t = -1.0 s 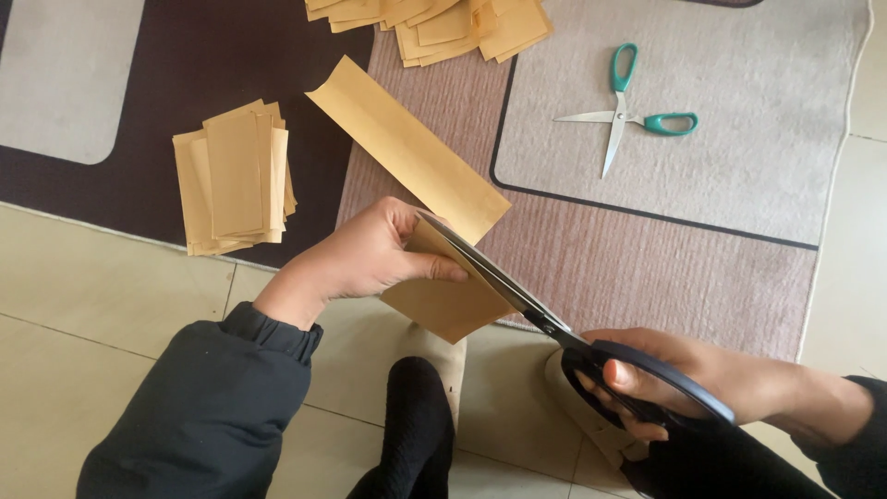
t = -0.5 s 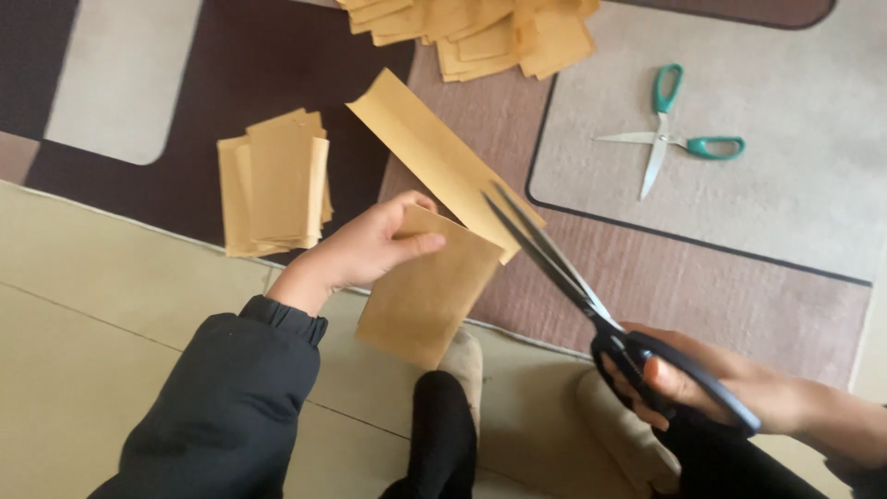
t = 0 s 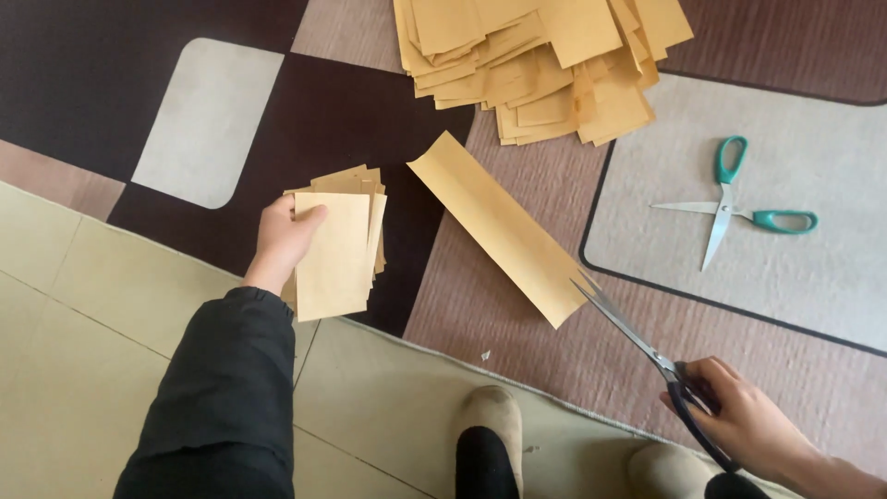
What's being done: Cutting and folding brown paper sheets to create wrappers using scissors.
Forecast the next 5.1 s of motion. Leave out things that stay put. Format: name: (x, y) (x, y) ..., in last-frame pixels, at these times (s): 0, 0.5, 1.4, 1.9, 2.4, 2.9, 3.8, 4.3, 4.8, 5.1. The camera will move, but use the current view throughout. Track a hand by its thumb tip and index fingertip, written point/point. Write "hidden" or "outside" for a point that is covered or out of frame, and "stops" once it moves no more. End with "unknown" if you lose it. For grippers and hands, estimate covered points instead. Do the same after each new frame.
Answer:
black-handled scissors: (674, 374) (718, 349) (756, 358) stops
small brown paper piece: (333, 255) (310, 243) stops
long brown paper strip: (500, 229) (500, 229) (649, 342) (687, 345) (676, 361) (770, 485) (771, 469) (757, 399) (661, 364) (654, 357)
left hand: (322, 209)/(318, 210) (340, 191)/(339, 171) (593, 321)/(589, 291) (636, 434)/(658, 382) (633, 354)/(632, 369) (676, 422)/(654, 445) (698, 431)/(674, 451) (638, 395)/(619, 399) (534, 286)/(542, 292) (548, 270)/(550, 282)
right hand: (665, 399)/(684, 394) (725, 390)/(744, 364) (693, 380)/(681, 344) (700, 404)/(713, 418) (687, 423)/(681, 397) (761, 396)/(751, 374) (792, 369)/(784, 372) (859, 331)/(845, 338) (797, 353)/(763, 357) (771, 358)/(736, 357)

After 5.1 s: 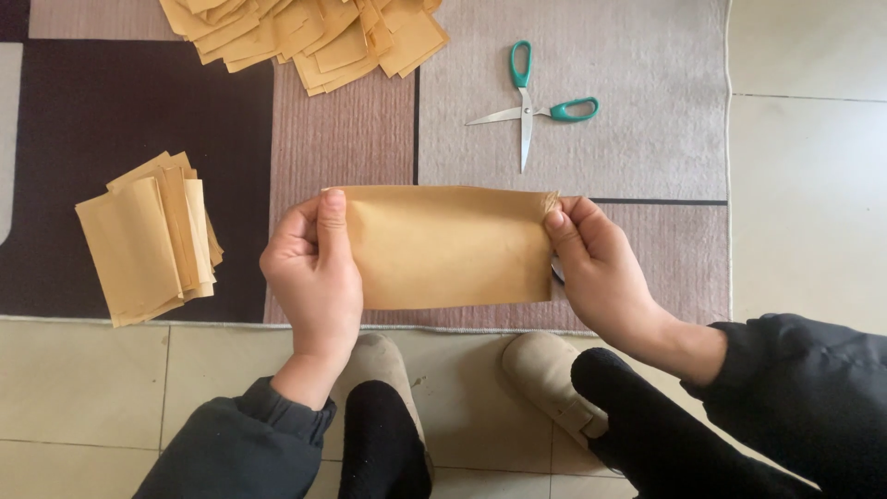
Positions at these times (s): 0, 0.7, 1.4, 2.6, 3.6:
black-handled scissors: (490, 210) (490, 210) (490, 210) (490, 210) (549, 249)
long brown paper strip: (446, 247) (483, 296) (477, 273) (473, 255) (378, 285)
left hand: (331, 193)/(345, 207) (480, 286)/(483, 271) (430, 267)/(424, 273) (439, 270)/(440, 266) (300, 201)/(338, 202)
right hand: (556, 220)/(533, 229) (494, 276)/(487, 263) (528, 239)/(533, 240) (528, 241)/(530, 248) (559, 287)/(567, 256)

